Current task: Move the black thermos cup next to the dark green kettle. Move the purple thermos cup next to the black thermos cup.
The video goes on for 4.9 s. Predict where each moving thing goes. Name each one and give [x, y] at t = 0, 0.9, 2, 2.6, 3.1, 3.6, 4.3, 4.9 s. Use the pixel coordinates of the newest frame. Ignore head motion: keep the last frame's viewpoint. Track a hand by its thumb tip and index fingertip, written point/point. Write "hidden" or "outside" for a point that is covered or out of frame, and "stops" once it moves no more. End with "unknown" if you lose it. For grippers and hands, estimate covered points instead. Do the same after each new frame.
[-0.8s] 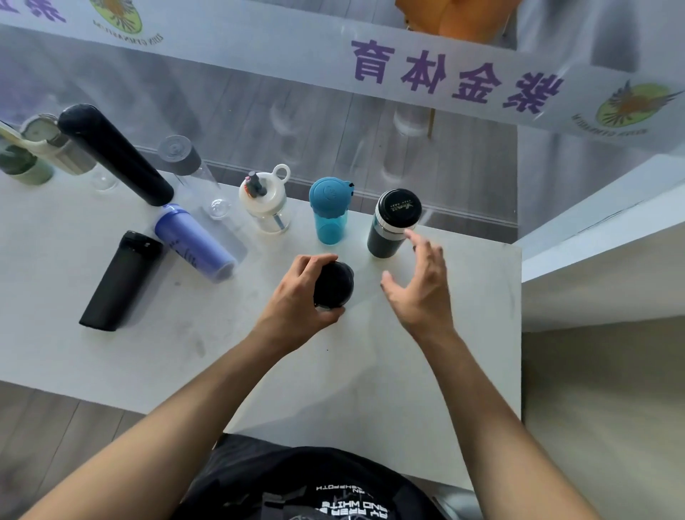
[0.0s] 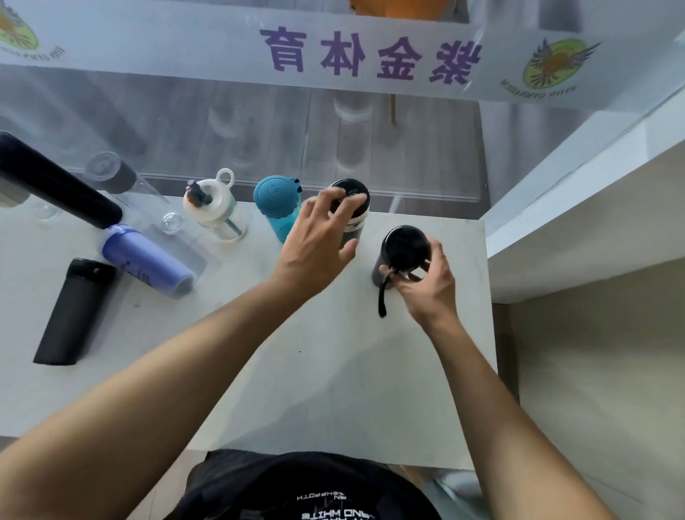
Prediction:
glossy black thermos with strap: [399, 257] [396, 212] [397, 219] stops
purple thermos cup: [148, 261] [148, 261] [148, 261] [148, 261] [133, 252] [139, 268] [171, 296] [346, 336]
matte black thermos cup: [75, 312] [75, 312] [75, 312] [75, 312] [83, 291] [96, 302] [91, 311] [253, 320]
left hand: [351, 243]/[356, 200] [335, 216]/[357, 180] [271, 302]/[276, 272] [102, 367]/[107, 340] [66, 309]/[60, 274] [82, 312]/[48, 270] [72, 343]/[51, 294] [250, 357]/[243, 291]
right hand: [381, 270]/[414, 238] [382, 220]/[409, 191] [336, 287]/[351, 263] [148, 313]/[164, 279] [100, 266]/[120, 230] [91, 273]/[121, 229] [135, 320]/[176, 272] [322, 350]/[370, 318]

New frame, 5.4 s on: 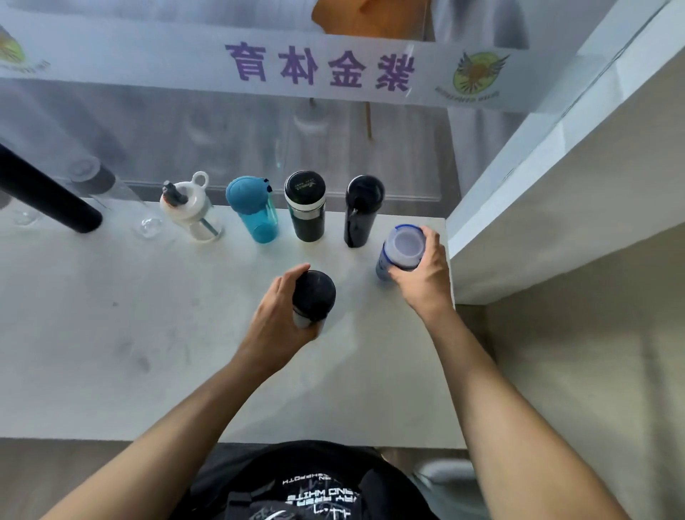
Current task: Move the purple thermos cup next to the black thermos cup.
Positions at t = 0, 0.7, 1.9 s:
purple thermos cup: [400, 252] [410, 210] [413, 212]
matte black thermos cup: [311, 299] [334, 279] [447, 224]
left hand: [321, 324]/[308, 269] [350, 299]/[335, 246] [374, 209]/[383, 184]
right hand: [383, 268]/[415, 232] [396, 223]/[439, 184] [435, 238]/[453, 222]

